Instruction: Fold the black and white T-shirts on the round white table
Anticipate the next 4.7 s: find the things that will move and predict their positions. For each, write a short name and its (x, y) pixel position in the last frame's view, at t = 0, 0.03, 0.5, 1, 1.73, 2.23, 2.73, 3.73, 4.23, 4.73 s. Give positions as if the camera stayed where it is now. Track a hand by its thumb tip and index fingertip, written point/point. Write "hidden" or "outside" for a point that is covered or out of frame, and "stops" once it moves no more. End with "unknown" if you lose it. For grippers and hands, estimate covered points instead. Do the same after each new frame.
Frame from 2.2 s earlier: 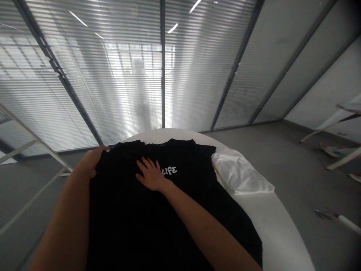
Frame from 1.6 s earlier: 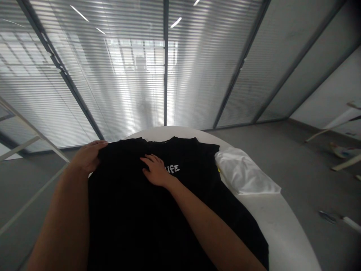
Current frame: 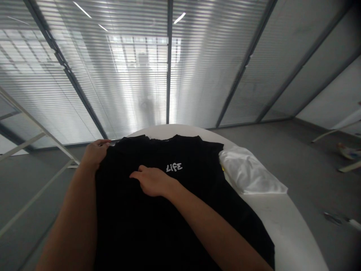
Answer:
black T-shirt with white and yellow print: (169, 211) (169, 211) (168, 210) (167, 208) (167, 206) (167, 206) (168, 205) (165, 205) (167, 203) (169, 202)
right hand: (140, 184)/(130, 179) (140, 184)/(130, 179) (143, 181)/(136, 174) (152, 158)/(149, 153) (156, 157)/(158, 144) (159, 158)/(158, 147) (157, 161)/(156, 151) (175, 154)/(175, 145) (219, 143)/(220, 138) (225, 140)/(222, 137)

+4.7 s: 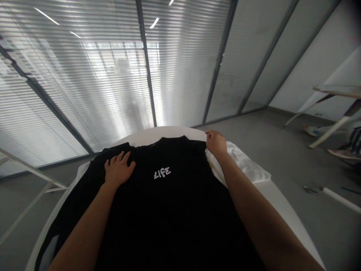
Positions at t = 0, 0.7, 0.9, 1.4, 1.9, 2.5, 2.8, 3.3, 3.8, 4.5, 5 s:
right hand: (209, 136)/(206, 134) (201, 143)/(205, 144) (199, 145)/(202, 144) (203, 136)/(206, 131) (193, 149)/(195, 144) (199, 138)/(201, 136) (205, 141)/(206, 143) (206, 146)/(201, 142) (207, 148)/(206, 148) (196, 149)/(182, 138) (184, 163)/(178, 154)

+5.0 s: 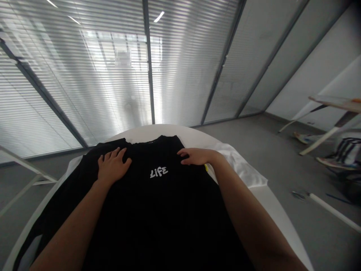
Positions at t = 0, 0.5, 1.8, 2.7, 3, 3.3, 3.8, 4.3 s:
left hand: (129, 158)/(125, 149) (129, 158)/(125, 149) (130, 158)/(125, 149) (129, 158)/(125, 149) (129, 158)/(125, 149) (129, 158)/(125, 149) (130, 157)/(125, 148) (143, 152)/(146, 142)
right hand: (182, 163)/(176, 154) (175, 148)/(176, 142) (186, 147)/(189, 145) (187, 154)/(184, 147) (182, 148)/(178, 146) (187, 147)/(181, 138) (183, 147)/(178, 135) (174, 153)/(162, 138)

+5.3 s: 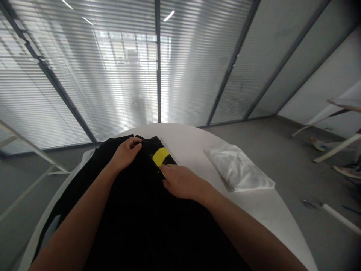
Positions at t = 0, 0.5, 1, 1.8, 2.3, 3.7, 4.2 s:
black T-shirt with white and yellow print: (158, 209) (148, 222) (148, 218) (151, 216) (152, 216) (182, 196) (186, 191)
left hand: (141, 145)/(142, 141) (122, 145)/(126, 138) (123, 149)/(116, 145) (136, 156)/(128, 155) (135, 164)/(130, 159) (163, 173)/(168, 166) (163, 173)/(165, 163)
right hand: (165, 179)/(161, 175) (132, 194)/(125, 184) (150, 204)/(138, 197) (162, 173)/(162, 172) (161, 170)/(161, 166) (192, 153)/(193, 148) (193, 154)/(190, 150)

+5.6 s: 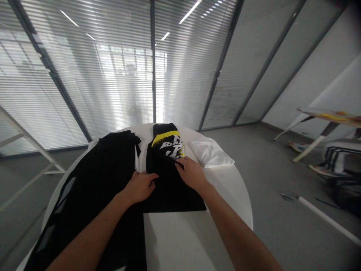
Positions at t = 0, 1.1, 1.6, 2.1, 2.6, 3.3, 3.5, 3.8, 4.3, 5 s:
black T-shirt with white and yellow print: (169, 169) (165, 170) (166, 168) (167, 167) (164, 167) (164, 168) (165, 167) (167, 173) (171, 183) (169, 189)
left hand: (154, 182)/(160, 177) (154, 176)/(158, 162) (149, 171)/(151, 171) (154, 176)/(154, 173) (150, 174)/(153, 171) (144, 177)/(147, 171) (147, 173)/(146, 167) (152, 182)/(154, 172) (153, 175)/(150, 166) (151, 176)/(151, 165)
right hand: (177, 164)/(175, 164) (177, 175)/(165, 158) (177, 169)/(174, 166) (174, 173)/(177, 162) (180, 170)/(176, 160) (171, 176)/(176, 161) (174, 194)/(168, 164) (185, 199)/(172, 189) (185, 166)/(187, 162) (184, 168)/(184, 164)

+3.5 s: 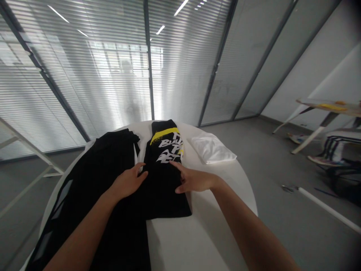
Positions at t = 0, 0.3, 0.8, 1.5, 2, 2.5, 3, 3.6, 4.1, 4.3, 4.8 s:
black T-shirt with white and yellow print: (166, 166) (169, 171) (173, 181) (171, 187) (171, 198) (171, 200) (172, 199) (170, 193) (171, 193) (170, 192) (171, 189)
left hand: (147, 172)/(146, 166) (153, 182)/(155, 171) (154, 174)/(151, 165) (152, 175)/(151, 164) (151, 168)/(146, 164) (150, 177)/(149, 168) (154, 155)/(149, 159) (154, 150)/(152, 152) (154, 146)/(154, 147) (154, 144)/(153, 143) (154, 142)/(152, 139)
right hand: (177, 193)/(168, 162) (188, 198)/(175, 188) (186, 163)/(188, 159) (185, 165)/(186, 161) (184, 162)/(186, 161) (188, 174)/(185, 167) (179, 153)/(181, 154) (175, 151)/(177, 153) (175, 147)/(174, 148) (177, 143)/(174, 140) (183, 139)/(182, 138)

